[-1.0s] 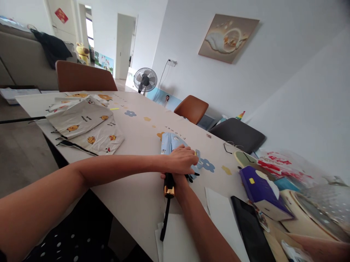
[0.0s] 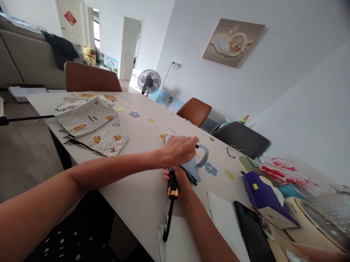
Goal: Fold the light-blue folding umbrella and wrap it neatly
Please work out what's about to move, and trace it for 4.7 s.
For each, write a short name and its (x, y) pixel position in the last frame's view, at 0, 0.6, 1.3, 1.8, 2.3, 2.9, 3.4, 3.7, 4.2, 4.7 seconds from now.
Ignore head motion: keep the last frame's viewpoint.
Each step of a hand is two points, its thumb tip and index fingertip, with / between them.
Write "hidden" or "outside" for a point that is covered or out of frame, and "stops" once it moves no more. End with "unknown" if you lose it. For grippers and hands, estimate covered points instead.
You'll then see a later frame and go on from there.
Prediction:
light-blue folding umbrella: (180, 162) (175, 155) (176, 154) (176, 156) (176, 156) (176, 157) (176, 155) (176, 156) (179, 157) (189, 156)
left hand: (191, 148)/(194, 145) (156, 137)/(150, 141) (155, 140)/(148, 141) (154, 144)/(155, 140) (151, 146)/(150, 142) (150, 152)/(149, 149) (146, 129)/(145, 132) (135, 119)/(137, 121) (169, 142)/(167, 133) unknown
right hand: (167, 159)/(166, 163) (166, 160)/(169, 163) (175, 156)/(172, 161) (174, 157)/(173, 160) (176, 155)/(172, 160) (180, 154)/(171, 159) (175, 156)/(172, 160) (174, 157)/(173, 161) (173, 157)/(171, 162) (178, 157)/(177, 164)

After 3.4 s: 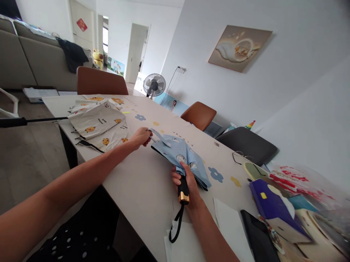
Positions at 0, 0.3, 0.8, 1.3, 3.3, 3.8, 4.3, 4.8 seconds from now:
light-blue folding umbrella: (182, 160) (182, 161) (185, 162) (196, 162) (185, 160) (181, 157) (182, 157) (183, 161)
left hand: (153, 132)/(151, 136) (143, 123)/(144, 124) (175, 146)/(173, 138) unknown

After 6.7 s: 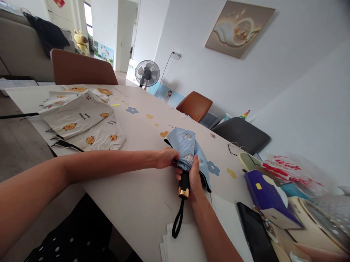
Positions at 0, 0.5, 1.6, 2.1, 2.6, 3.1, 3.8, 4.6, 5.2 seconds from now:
light-blue folding umbrella: (185, 154) (186, 155) (185, 155) (181, 154) (191, 154) (184, 152) (178, 153) (179, 155) (181, 153)
left hand: (180, 159)/(182, 159) (177, 158)/(183, 158) (173, 141)/(169, 142) (167, 132)/(164, 134) (185, 145)/(188, 136) unknown
right hand: (194, 155)/(179, 163) (189, 155)/(184, 161) (179, 160)/(179, 169) (178, 158)/(179, 166) unknown

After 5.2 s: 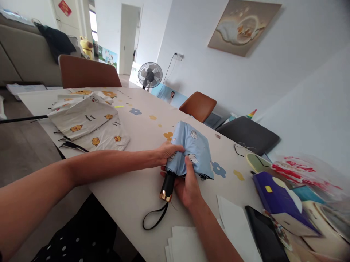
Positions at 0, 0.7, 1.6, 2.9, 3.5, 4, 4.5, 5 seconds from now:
light-blue folding umbrella: (186, 154) (184, 154) (191, 158) (199, 168) (187, 156) (185, 155) (186, 156) (189, 158)
left hand: (184, 151)/(182, 150) (185, 148)/(185, 152) (190, 149)/(183, 156) (222, 165)/(219, 168) (154, 141)/(155, 143) (150, 142)/(154, 141) (153, 143)/(154, 140) (154, 138)/(156, 136)
right hand: (184, 157)/(174, 154) (186, 157)/(169, 158) (176, 164)/(175, 166) unknown

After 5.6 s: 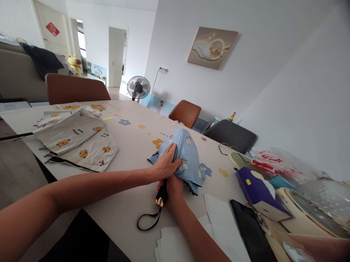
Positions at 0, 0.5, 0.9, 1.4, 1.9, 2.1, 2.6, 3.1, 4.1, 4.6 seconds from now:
light-blue folding umbrella: (178, 160) (174, 159) (174, 155) (175, 153) (173, 158) (173, 160) (173, 160) (182, 165) stops
right hand: (163, 169)/(165, 178) (161, 168)/(163, 183) (160, 165)/(159, 176) (162, 165)/(159, 162) (163, 164)/(159, 162) (164, 165)/(158, 164) (160, 166)/(158, 167) (167, 163)/(168, 168) (170, 162)/(167, 167) (167, 167)/(167, 169)

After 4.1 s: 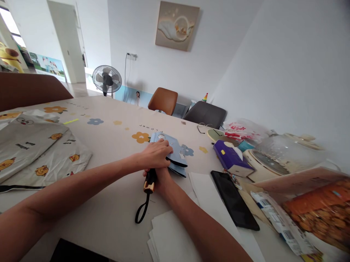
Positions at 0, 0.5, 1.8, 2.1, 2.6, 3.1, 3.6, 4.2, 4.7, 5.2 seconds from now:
light-blue folding umbrella: (165, 155) (165, 155) (155, 151) (155, 151) (153, 150) (154, 150) (157, 148) (164, 147) (154, 147) (151, 149)
left hand: (167, 160)/(170, 155) (164, 153)/(166, 157) (145, 150)/(146, 160) (155, 151)/(146, 157) (150, 151)/(147, 158) (148, 155)/(145, 156) (144, 145)/(144, 148) (143, 141)/(143, 137) (150, 122)/(148, 121) (137, 123)/(133, 115)
right hand: (150, 153)/(149, 159) (149, 159)/(150, 160) (145, 157)/(145, 160) (146, 156)/(145, 160) (148, 152)/(145, 159) (148, 156)/(145, 159) (150, 156)/(151, 161) (153, 155)/(153, 163) (140, 168)/(142, 176) (138, 168)/(140, 177)

